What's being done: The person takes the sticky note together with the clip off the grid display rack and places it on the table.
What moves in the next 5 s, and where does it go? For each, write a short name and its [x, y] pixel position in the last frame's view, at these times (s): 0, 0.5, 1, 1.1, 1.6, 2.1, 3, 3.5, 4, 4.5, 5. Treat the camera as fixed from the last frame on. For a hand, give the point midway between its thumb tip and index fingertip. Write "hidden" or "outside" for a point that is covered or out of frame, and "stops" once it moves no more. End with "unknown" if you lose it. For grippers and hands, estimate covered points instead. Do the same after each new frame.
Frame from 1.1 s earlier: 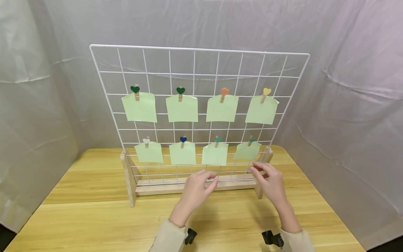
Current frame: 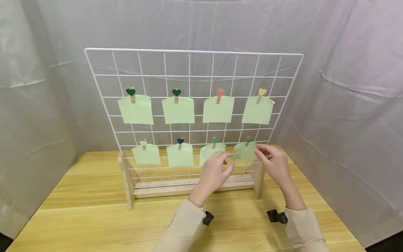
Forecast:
light green sticky note: [244, 151] [244, 151] [245, 151] [245, 151] [246, 154] [247, 154] [248, 155] [249, 161] [249, 174] [248, 183] [249, 192]
teal heart wooden clip: [248, 141] [248, 141] [248, 142] [248, 142] [248, 142] [248, 143] [249, 142] [253, 142] [256, 152] [262, 164] [266, 177]
left hand: [235, 160] [238, 156] [240, 154] [240, 154] [240, 152] [239, 151] [238, 151] [239, 157] [238, 170] [237, 180] [240, 188]
right hand: [257, 149] [255, 143] [252, 138] [251, 138] [248, 137] [248, 137] [250, 136] [256, 138] [259, 149] [265, 159] [269, 174]

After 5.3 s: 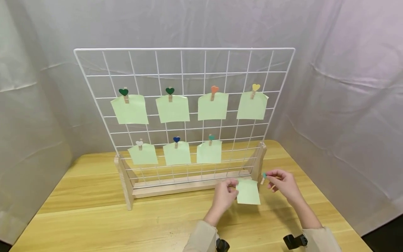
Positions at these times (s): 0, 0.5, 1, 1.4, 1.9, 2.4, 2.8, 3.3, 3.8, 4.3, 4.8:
light green sticky note: [248, 193] [251, 200] [251, 202] [254, 204] [256, 204] [257, 204] [257, 205] [252, 208] stops
teal heart wooden clip: [264, 178] [266, 185] [268, 192] stops
left hand: [239, 188] [241, 195] [242, 200] [244, 202] [246, 202] [248, 201] [249, 200] [245, 194] [237, 186] [229, 180] [222, 173]
right hand: [267, 176] [269, 184] [270, 190] [270, 191] [269, 191] [269, 192] [269, 191] [270, 186] [260, 183] [248, 173] [239, 163]

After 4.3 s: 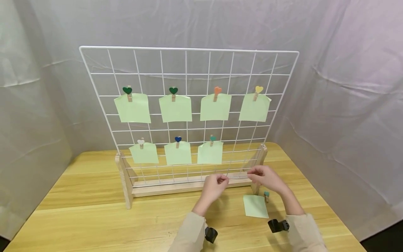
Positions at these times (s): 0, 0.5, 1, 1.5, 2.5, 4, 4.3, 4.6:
left hand: [229, 181] [223, 174] [215, 169] [210, 163] [202, 157] stops
right hand: [248, 175] [240, 164] [230, 156] [223, 148] [218, 140] [211, 136] stops

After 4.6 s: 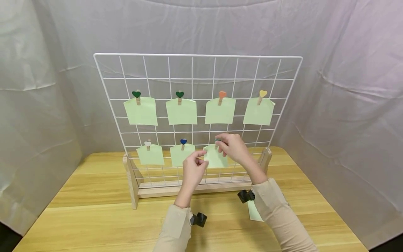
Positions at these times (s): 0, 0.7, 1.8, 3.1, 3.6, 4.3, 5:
light green sticky note: [216, 157] [216, 157] [216, 160] [219, 174] [220, 182] [223, 190] [225, 196]
teal heart wooden clip: [217, 143] [217, 144] [219, 141] [229, 157] [232, 164] [239, 174] [243, 186]
left hand: [208, 157] [208, 156] [207, 161] [208, 173] [210, 180] [213, 187] [216, 194]
right hand: [216, 140] [217, 142] [221, 139] [232, 155] [235, 163] [241, 172] [246, 184]

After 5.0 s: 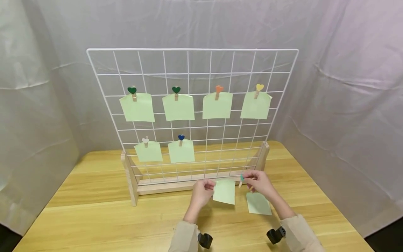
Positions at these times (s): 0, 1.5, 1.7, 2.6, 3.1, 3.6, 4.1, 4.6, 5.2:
light green sticky note: [224, 191] [232, 205] stops
teal heart wooden clip: [241, 181] [244, 201] [245, 201] [245, 201] hidden hidden hidden hidden hidden
left hand: [215, 189] [222, 202] [221, 201] [193, 172] [179, 161] [172, 157] [173, 154] stops
right hand: [245, 179] [246, 196] [247, 195] [221, 170] [204, 156] [189, 143] [183, 136] [181, 141] [180, 138]

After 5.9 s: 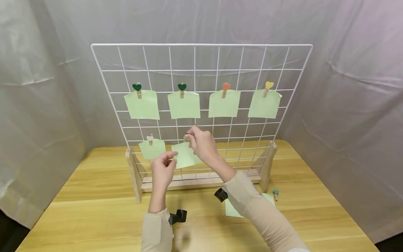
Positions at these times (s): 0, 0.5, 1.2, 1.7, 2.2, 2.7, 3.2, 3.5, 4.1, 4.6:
light green sticky note: [186, 155] [190, 165] [196, 175] [202, 184] [206, 191] [209, 199] [210, 203] stops
dark blue heart wooden clip: [186, 137] [196, 144] [209, 159] [212, 170] [219, 184] [223, 196] stops
left hand: [178, 156] [181, 167] [188, 178] [193, 184] [198, 191] [202, 198] [203, 202] [202, 202] [197, 193] [185, 181]
right hand: [187, 136] [197, 142] [211, 156] [215, 167] [221, 182] [224, 193] [224, 195] [224, 195] [219, 190] [205, 179]

